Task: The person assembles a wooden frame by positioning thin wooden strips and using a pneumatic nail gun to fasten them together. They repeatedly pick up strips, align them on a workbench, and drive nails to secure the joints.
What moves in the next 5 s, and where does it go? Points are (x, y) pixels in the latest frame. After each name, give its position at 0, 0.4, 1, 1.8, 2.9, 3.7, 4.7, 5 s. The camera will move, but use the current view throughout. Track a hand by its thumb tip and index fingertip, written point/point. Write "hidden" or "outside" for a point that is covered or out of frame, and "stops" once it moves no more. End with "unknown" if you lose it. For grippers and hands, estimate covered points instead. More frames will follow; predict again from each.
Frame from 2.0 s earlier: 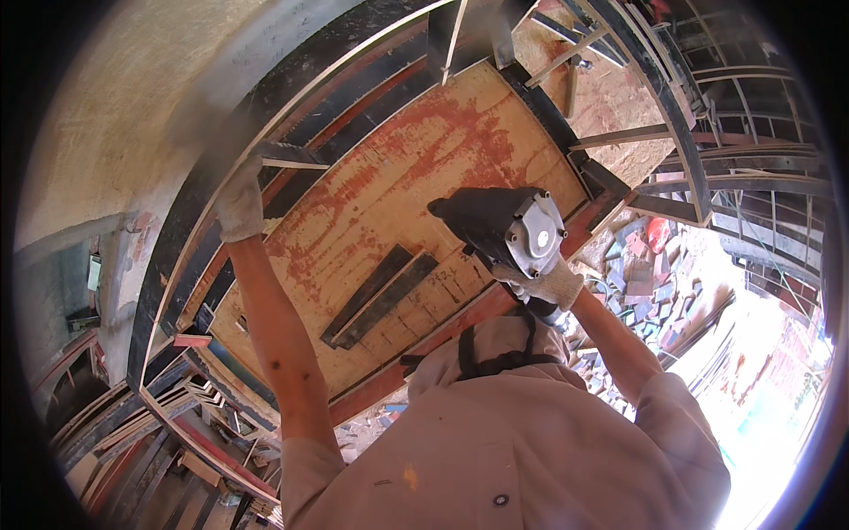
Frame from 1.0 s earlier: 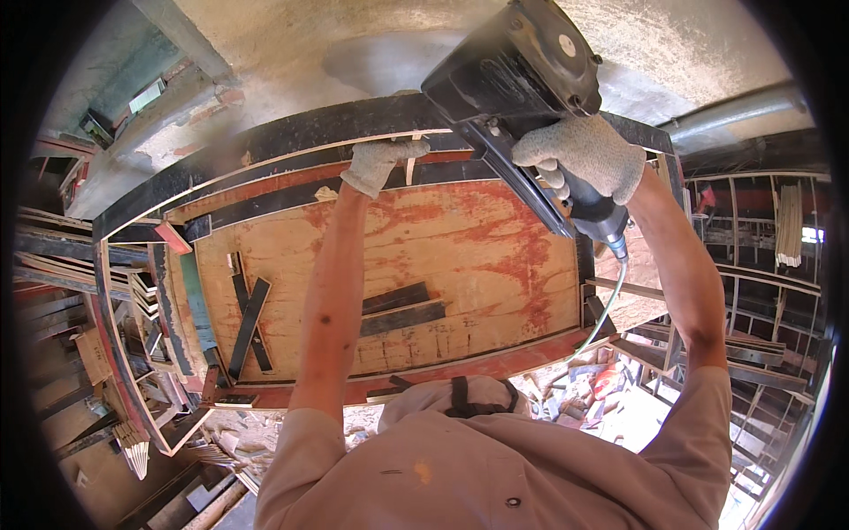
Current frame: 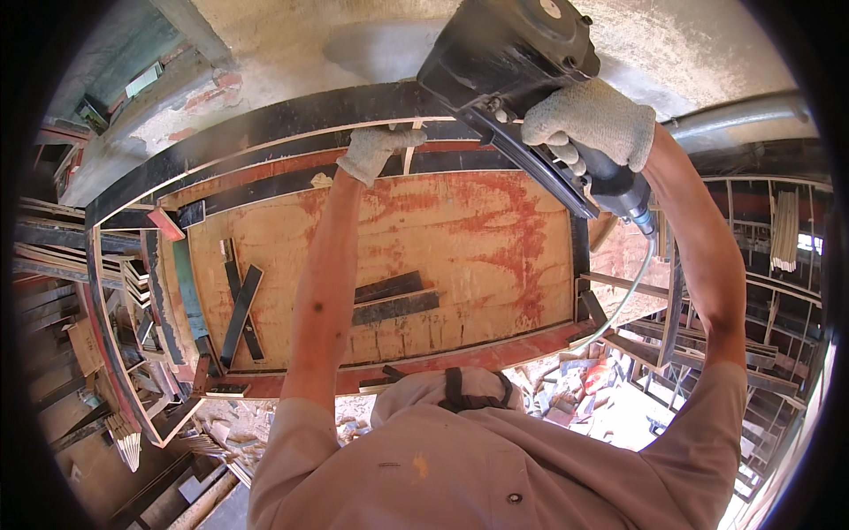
black pneumatic nail gun: (511, 64) (564, 179) (489, 114) (427, 215) (329, 167) (238, 94) (217, 96) (199, 118)
black-faced plywood strip: (385, 288) (354, 300) (252, 229) (228, 179) (226, 180) (241, 179) (248, 169) (248, 169)
black-faced plywood strip: (393, 307) (393, 307) (393, 307) (393, 307) (393, 307) (393, 307) (393, 307) (347, 301)
left hand: (422, 142)/(410, 116) (394, 312)/(389, 277) (276, 217)/(268, 181) (270, 176)/(264, 158) (255, 160)/(254, 141) (270, 157)/(261, 137) (273, 175)/(254, 147) (366, 296)/(356, 258)
right hand: (529, 131)/(546, 141) (531, 128)/(551, 141) (488, 157)/(501, 165) (389, 282)/(385, 268) (306, 243)/(316, 255) (248, 170)/(257, 166) (239, 164)/(244, 161) (239, 170)/(243, 172)

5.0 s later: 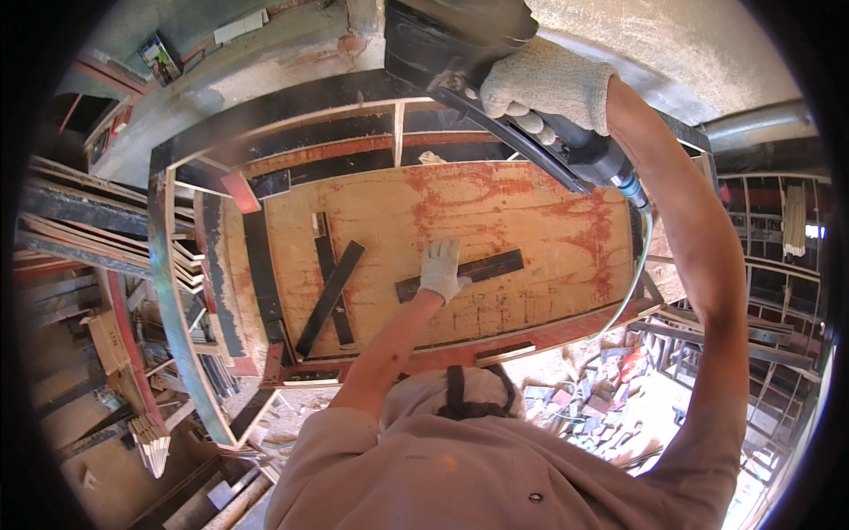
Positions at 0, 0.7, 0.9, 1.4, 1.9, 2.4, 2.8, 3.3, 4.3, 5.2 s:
black pneumatic nail gun: (464, 46) (444, 62) (468, 69) (477, 171) (384, 185) (386, 181) (376, 198) (310, 80) (251, 43) (249, 49)
black-faced plywood strip: (464, 273) (300, 193) (281, 161) (293, 152) (290, 144) (295, 144) (277, 150) (263, 152) stops
left hand: (466, 273)/(460, 235) (328, 205)/(317, 177) (312, 176)/(303, 151) (306, 162)/(300, 145) (304, 160)/(301, 145) (304, 155)/(303, 135) (296, 146)/(289, 118) (277, 131)/(273, 115) stops
right hand: (507, 107)/(516, 109) (461, 129)/(445, 113) (474, 145)/(462, 124) (442, 249)/(434, 226) (344, 224)/(339, 225) (340, 221)/(339, 214) (342, 238)/(344, 251) (302, 174)/(312, 177) (271, 100)/(279, 107) (268, 98)/(280, 103)

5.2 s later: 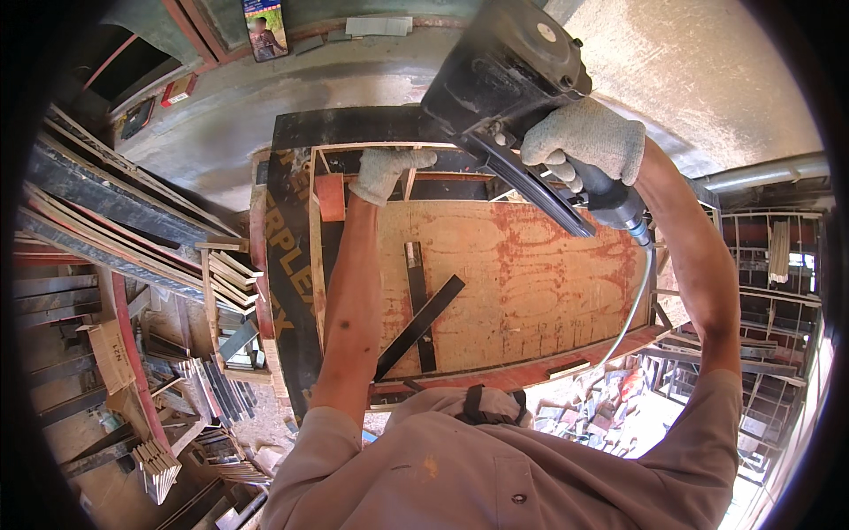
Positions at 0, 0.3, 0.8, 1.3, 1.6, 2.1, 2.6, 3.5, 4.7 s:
black pneumatic nail gun: (508, 82) (518, 100) (583, 392) (555, 404) (538, 422) (478, 491) (461, 490) (437, 461) (424, 466)
black-faced plywood strip: (421, 326) (421, 326) (415, 334) (120, 327) (225, 375) (293, 396) (304, 388) (302, 383) (324, 376)
left hand: (429, 157)/(419, 138) (410, 169)/(398, 140) (443, 307)/(438, 283) (144, 276)/(109, 239) (220, 308)/(212, 300) (343, 347)/(345, 336) (354, 350)/(358, 353) (363, 358)/(367, 359) (366, 350)/(373, 351)
right hand: (527, 146)/(533, 154) (543, 178)/(546, 183) (568, 420)/(568, 419) (541, 430)/(542, 432) (517, 446)/(518, 450) (452, 505)/(454, 518) (421, 515)/(415, 510) (420, 492)/(399, 480) (394, 504)/(396, 484)

